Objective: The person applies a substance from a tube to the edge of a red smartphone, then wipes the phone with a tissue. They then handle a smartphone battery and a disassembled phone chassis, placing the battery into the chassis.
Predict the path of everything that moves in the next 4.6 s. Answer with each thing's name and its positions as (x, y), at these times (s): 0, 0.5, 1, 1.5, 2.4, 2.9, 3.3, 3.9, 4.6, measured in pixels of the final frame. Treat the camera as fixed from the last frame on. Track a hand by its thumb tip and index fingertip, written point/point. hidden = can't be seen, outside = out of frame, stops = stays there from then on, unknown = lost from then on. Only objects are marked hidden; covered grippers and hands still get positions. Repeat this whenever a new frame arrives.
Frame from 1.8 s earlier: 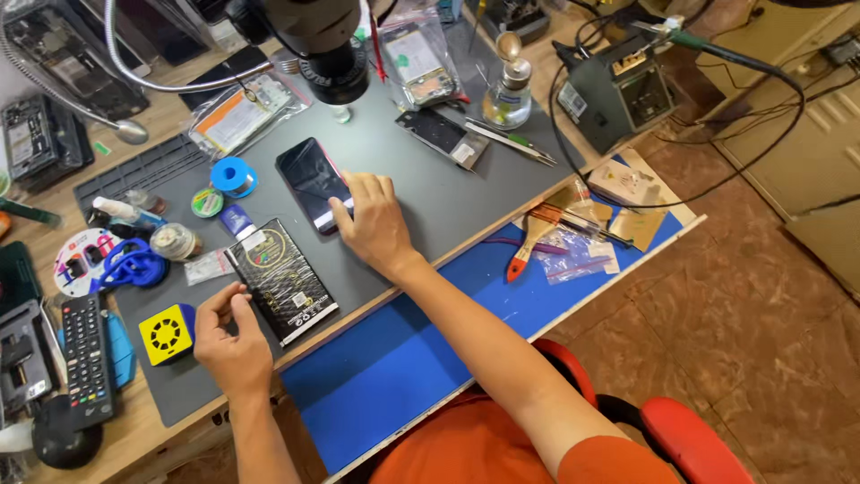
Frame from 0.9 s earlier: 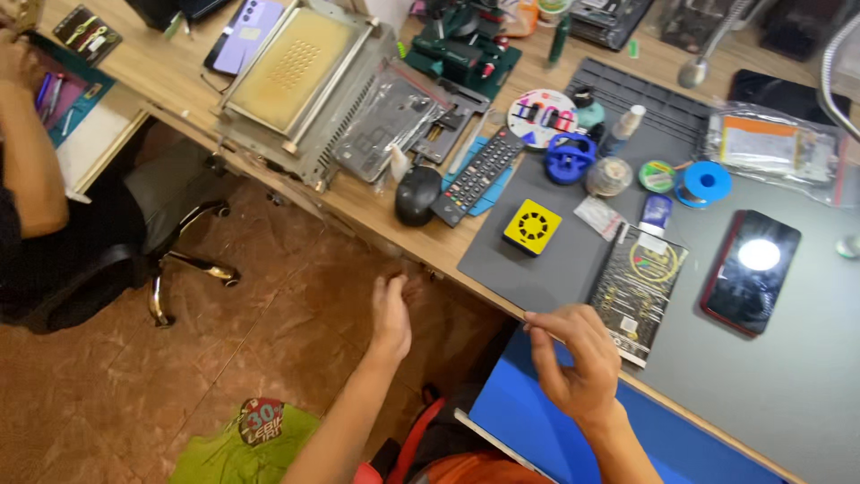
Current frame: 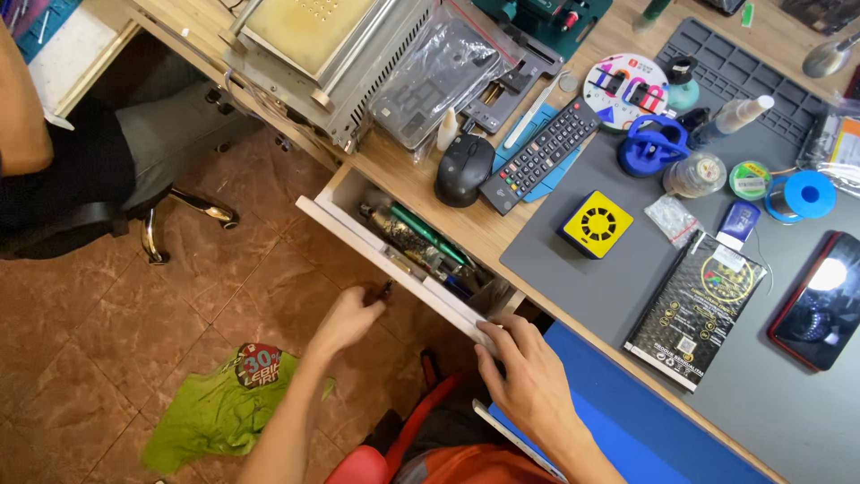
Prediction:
stained glue tube: hidden (371, 280) (376, 284) (487, 392) (807, 412) outside outside outside outside
small silver tube cap: hidden hidden hidden (393, 375) (711, 351) (834, 432) (859, 456) (856, 430) (836, 381)
white drawer: (410, 255) (391, 282) (401, 288) (437, 297) hidden hidden hidden hidden hidden
left hand: (379, 304)/(382, 304) (341, 259)/(337, 244) (363, 275)/(361, 255) (427, 403)/(422, 349) (740, 412)/(781, 352) (842, 436)/(847, 442) outside/(850, 475) outside/(849, 431) outside/(835, 249)
right hand: (478, 348)/(481, 326) (440, 403)/(444, 376) (459, 397)/(458, 371) (533, 399)/(501, 361) outside/(834, 414) outside outside outside outside

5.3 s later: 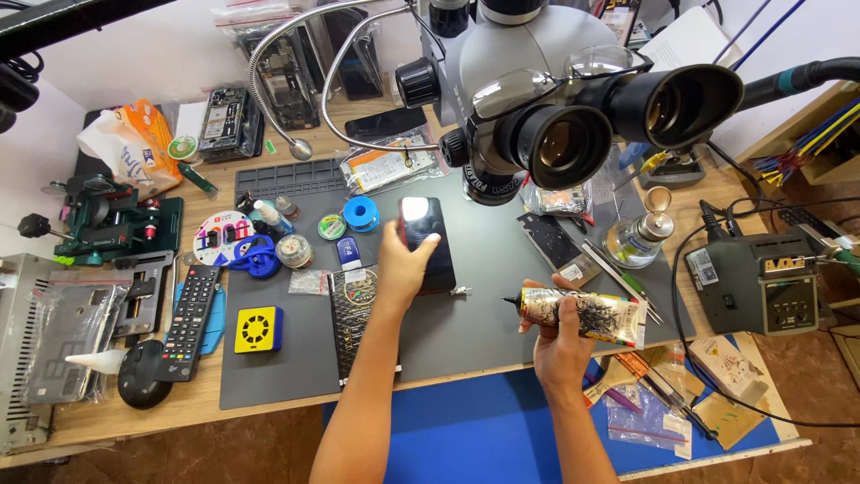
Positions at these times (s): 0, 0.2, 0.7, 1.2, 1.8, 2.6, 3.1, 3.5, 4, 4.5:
red smartphone: (426, 245) (384, 252) (364, 269) (379, 276) (381, 276) stops
stained glue tube: (580, 315) (573, 315) (517, 301) (504, 303) stops
left hand: (438, 235)/(408, 222) (379, 239)/(375, 228) (318, 267)/(355, 239) (333, 272)/(374, 247) (339, 272)/(380, 249) (340, 274)/(377, 257) stops
right hand: (569, 298)/(555, 280) (556, 302)/(540, 287) (483, 300)/(474, 281) (461, 306)/(470, 285) (457, 302)/(468, 285) (458, 301)/(464, 284) (460, 299)/(470, 283) stops

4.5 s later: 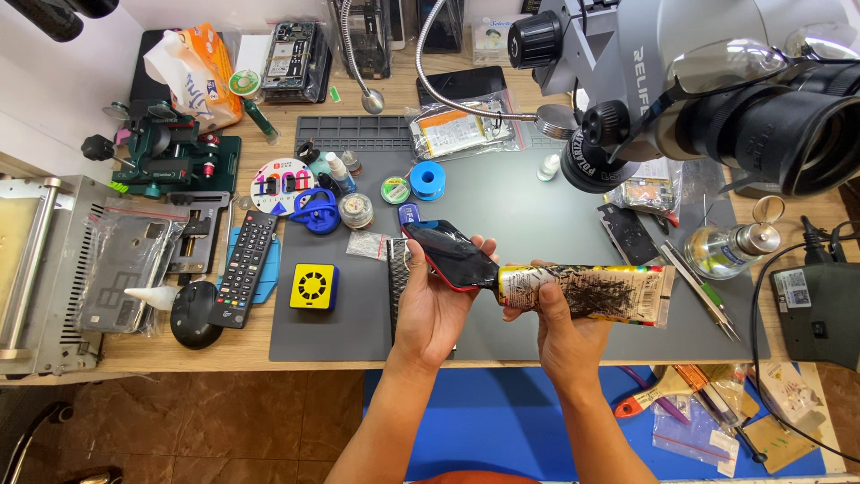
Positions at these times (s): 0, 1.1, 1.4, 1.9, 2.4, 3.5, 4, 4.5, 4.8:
stained glue tube: (585, 293) (583, 297) (586, 298) (589, 297) (600, 296) (607, 297) (612, 295) (618, 276) (606, 275)
right hand: (541, 286)/(554, 268) (527, 283)/(551, 263) (529, 284)/(552, 263) (532, 284)/(555, 259) (544, 277)/(562, 250) (548, 265)/(544, 264) (552, 273)/(560, 255) (603, 256)/(576, 281) (584, 292)/(585, 297)

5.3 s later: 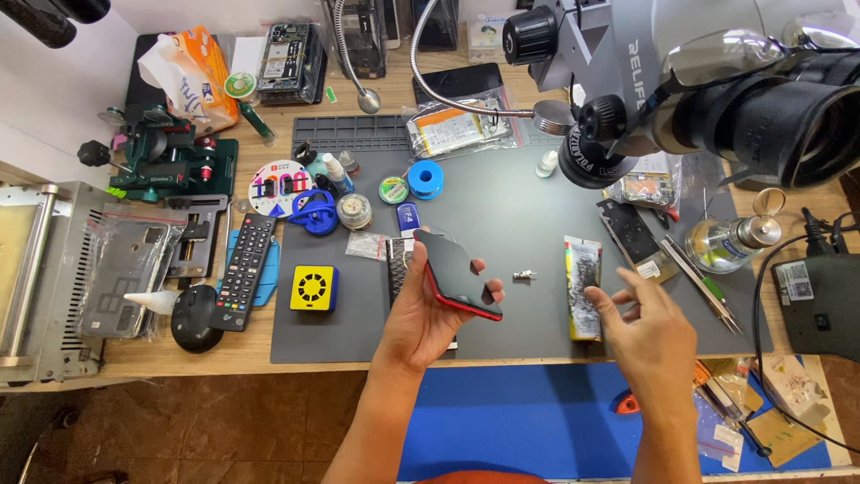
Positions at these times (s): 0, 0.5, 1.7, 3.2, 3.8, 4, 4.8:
red smartphone: (457, 274) (472, 292) (472, 287) (470, 287) (472, 289) (472, 288) (451, 281)
left hand: (416, 248)/(457, 250) (436, 253)/(460, 243) (447, 252)/(468, 243) (440, 251)/(470, 248) (440, 249)/(475, 246) (438, 249)/(474, 246) (433, 299)/(429, 229)
right hand: (590, 293)/(619, 270) (561, 327)/(557, 311) (494, 347)/(475, 316) (505, 315)/(492, 326) (507, 312)/(500, 335) (505, 315)/(501, 338) (519, 349)/(557, 261)

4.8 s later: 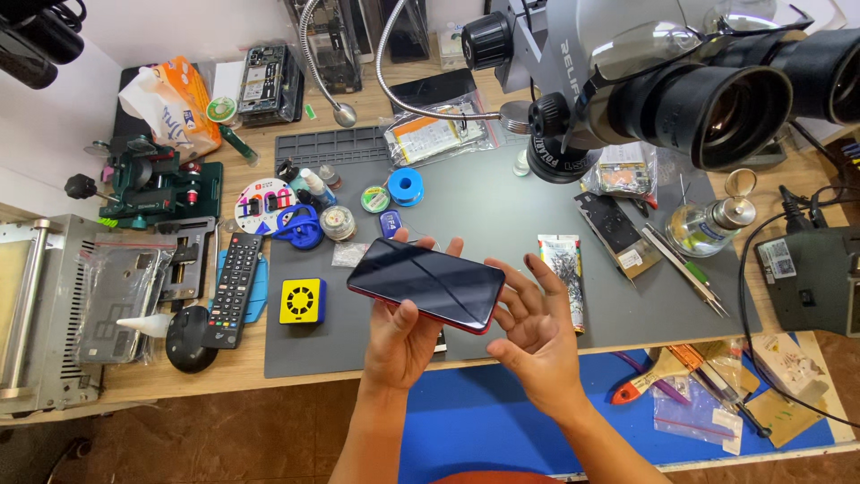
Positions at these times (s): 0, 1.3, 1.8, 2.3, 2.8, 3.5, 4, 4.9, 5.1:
red smartphone: (426, 284) (452, 292) (451, 286) (450, 287) (443, 288) (448, 293) (461, 298) (438, 284) (459, 276)
left hand: (407, 303)/(403, 235) (477, 323)/(452, 257) (474, 315)/(432, 258) (472, 315)/(429, 259) (468, 316)/(422, 260) (482, 321)/(430, 266) (483, 304)/(433, 271) (468, 313)/(435, 247) (455, 309)/(470, 244)
right hand: (495, 346)/(530, 257) (483, 335)/(495, 283) (491, 307)/(493, 275) (489, 303)/(489, 272) (489, 297)/(486, 277) (477, 344)/(516, 316) (460, 334)/(532, 275) (522, 327)/(544, 262) (521, 324)/(543, 259)

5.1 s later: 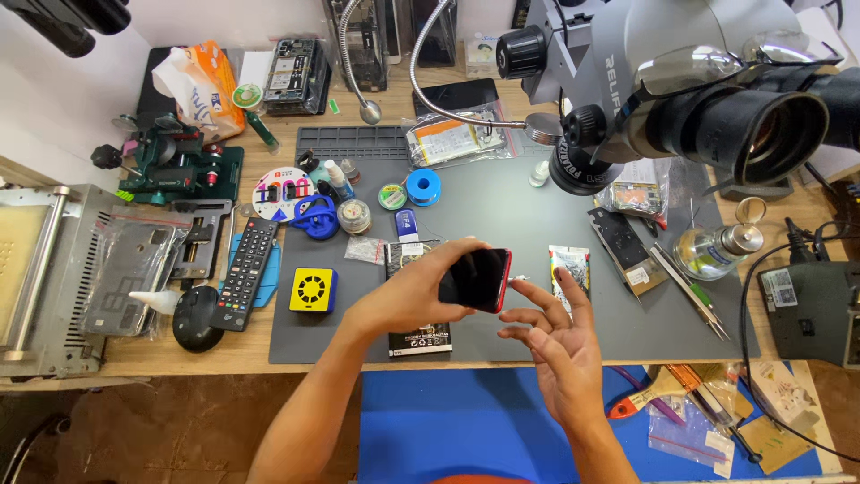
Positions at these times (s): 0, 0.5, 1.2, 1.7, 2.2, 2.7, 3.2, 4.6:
red smartphone: (476, 280) (500, 228) (486, 238) stops
left hand: (468, 312)/(487, 250) (484, 250)/(516, 214) (480, 242)/(509, 236) (452, 251)/(493, 236) (444, 264)/(480, 237) (378, 321)/(392, 303) (375, 324)/(382, 305) (355, 333)/(363, 310)
right hand: (534, 331)/(559, 270) (549, 328)/(572, 273) (592, 325)/(577, 282) (573, 342)/(567, 298) (553, 350)/(548, 312) (524, 341)/(504, 324) (511, 321)/(496, 303) (397, 345)/(401, 295)

